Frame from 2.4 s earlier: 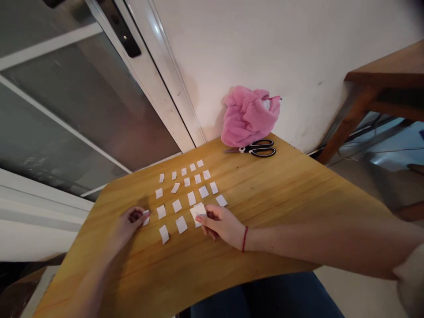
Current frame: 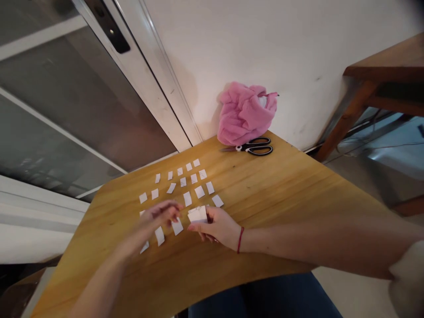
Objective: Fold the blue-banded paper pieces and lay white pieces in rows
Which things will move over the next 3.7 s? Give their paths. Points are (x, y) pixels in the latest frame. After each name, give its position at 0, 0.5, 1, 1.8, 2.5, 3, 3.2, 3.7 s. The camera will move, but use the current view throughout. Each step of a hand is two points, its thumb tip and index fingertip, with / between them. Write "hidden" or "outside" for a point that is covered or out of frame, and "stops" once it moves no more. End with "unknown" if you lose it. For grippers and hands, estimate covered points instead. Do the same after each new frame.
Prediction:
stack of paper pieces: (197, 215) (202, 213) (202, 211) (175, 210) (169, 211) (171, 212) (173, 207) (173, 207)
left hand: (176, 206)/(179, 205) (144, 181)/(142, 186) (147, 176)/(145, 181) (170, 206)/(170, 209) (166, 206)/(166, 213) (168, 206)/(169, 212) (166, 205)/(171, 207) (169, 207)/(176, 199)
right hand: (187, 227)/(195, 225) (190, 220)/(199, 224) (196, 209)/(194, 223) (202, 189)/(215, 209) (208, 155)/(211, 157) (208, 156)/(210, 156) (200, 152)/(203, 158) (186, 195)/(196, 198)

